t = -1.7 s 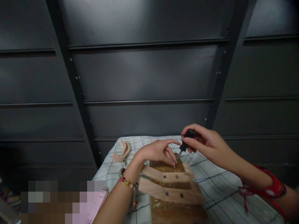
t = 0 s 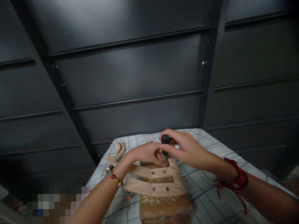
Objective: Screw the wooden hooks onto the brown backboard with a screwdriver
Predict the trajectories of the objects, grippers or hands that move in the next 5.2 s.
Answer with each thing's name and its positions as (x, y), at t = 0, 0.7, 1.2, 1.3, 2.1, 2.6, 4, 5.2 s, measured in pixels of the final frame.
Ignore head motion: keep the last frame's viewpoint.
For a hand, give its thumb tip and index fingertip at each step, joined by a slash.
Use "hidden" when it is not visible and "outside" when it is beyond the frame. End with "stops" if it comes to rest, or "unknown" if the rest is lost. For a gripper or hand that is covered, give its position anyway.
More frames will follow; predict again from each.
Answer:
black-handled screwdriver: (165, 147) (163, 149) (161, 147) (162, 146) (164, 147) (168, 148) (160, 152) (162, 149)
small metal screw: (165, 167) (165, 170) (166, 170) (167, 169) (167, 171) (166, 169) (163, 171) (159, 162)
left hand: (165, 169)/(168, 165) (162, 171)/(168, 169) (164, 172)/(166, 170) (163, 171)/(166, 170) (164, 172)/(166, 169) (165, 173)/(166, 167) (161, 175)/(163, 169) (160, 172)/(167, 168)
right hand: (160, 147)/(160, 145) (158, 149)/(158, 148) (159, 149)/(157, 149) (159, 148)/(157, 148) (159, 150)/(159, 150) (163, 150)/(162, 150) (156, 153)/(156, 154) (165, 147)/(159, 150)

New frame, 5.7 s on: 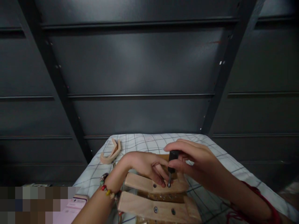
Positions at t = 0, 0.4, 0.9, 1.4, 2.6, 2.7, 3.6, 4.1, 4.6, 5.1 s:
black-handled screwdriver: (172, 163) (173, 162) (171, 162) (173, 164) (174, 166) (174, 165) (172, 167) (175, 169) (175, 170) (171, 169)
left hand: (165, 191)/(174, 184) (167, 195)/(176, 185) (168, 195)/(175, 184) (167, 191)/(176, 182) (164, 188)/(175, 183) (164, 187)/(175, 183) (166, 182)/(171, 183) (167, 183)/(173, 184) (166, 182)/(172, 184) (165, 182)/(173, 186)
right hand: (171, 159)/(164, 152) (171, 158)/(166, 150) (177, 156)/(164, 148) (173, 159)/(167, 153) (172, 162)/(174, 157) (170, 162)/(173, 155) (171, 164)/(169, 154) (175, 162)/(168, 162) (173, 168)/(174, 164) (175, 165)/(164, 161)

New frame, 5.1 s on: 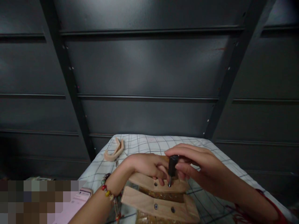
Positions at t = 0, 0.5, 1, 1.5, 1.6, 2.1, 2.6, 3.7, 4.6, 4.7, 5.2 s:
left hand: (165, 181)/(173, 184) (166, 182)/(172, 187) (162, 183)/(172, 184) (165, 184)/(172, 184) (163, 184)/(173, 184) (165, 188)/(172, 186) (165, 188)/(171, 185) (166, 187)/(173, 183) (167, 186)/(174, 183) stops
right hand: (176, 163)/(165, 159) (172, 160)/(170, 155) (176, 159)/(171, 157) (173, 166)/(171, 163) (177, 166)/(168, 163) (173, 164)/(172, 160) (171, 164)/(175, 159) (171, 162)/(175, 162) (172, 162)/(175, 161) (171, 160)/(170, 160) (175, 164)/(166, 160)

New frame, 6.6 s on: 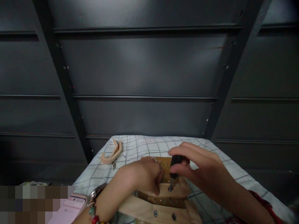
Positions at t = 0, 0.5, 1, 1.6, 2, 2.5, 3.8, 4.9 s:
black-handled screwdriver: (175, 168) (176, 170) (175, 167) (176, 166) (171, 169) (173, 178) (176, 177) (176, 172)
small metal screw: (170, 190) (169, 189) (169, 188) (170, 187) (169, 185) (169, 183) (168, 185) (166, 192)
left hand: (157, 196)/(157, 189) (154, 190)/(157, 185) (165, 188)/(172, 186) (167, 194)/(172, 191) (166, 191)/(171, 189) unknown
right hand: (170, 163)/(166, 160) (172, 170)/(172, 164) (171, 166)/(171, 160) (171, 164)/(171, 159) (174, 169)/(162, 164) (175, 178)/(166, 177) (179, 176)/(167, 172) (176, 171)/(178, 165)

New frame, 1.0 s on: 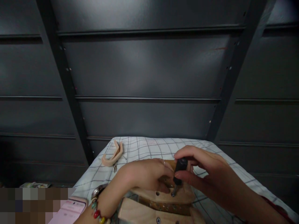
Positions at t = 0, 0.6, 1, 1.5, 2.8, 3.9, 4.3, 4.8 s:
black-handled screwdriver: (179, 172) (180, 171) (175, 175) (178, 184) (181, 183) (181, 178) (181, 173) (181, 171)
left hand: (168, 194)/(176, 191) (171, 200)/(176, 197) (169, 197)/(175, 195) unknown
right hand: (176, 171)/(175, 164) (175, 169)/(175, 163) (179, 174)/(166, 169) (180, 184)/(170, 183) (184, 182)/(171, 178) (181, 176)/(183, 170) (178, 172)/(182, 165) (176, 171)/(179, 162)

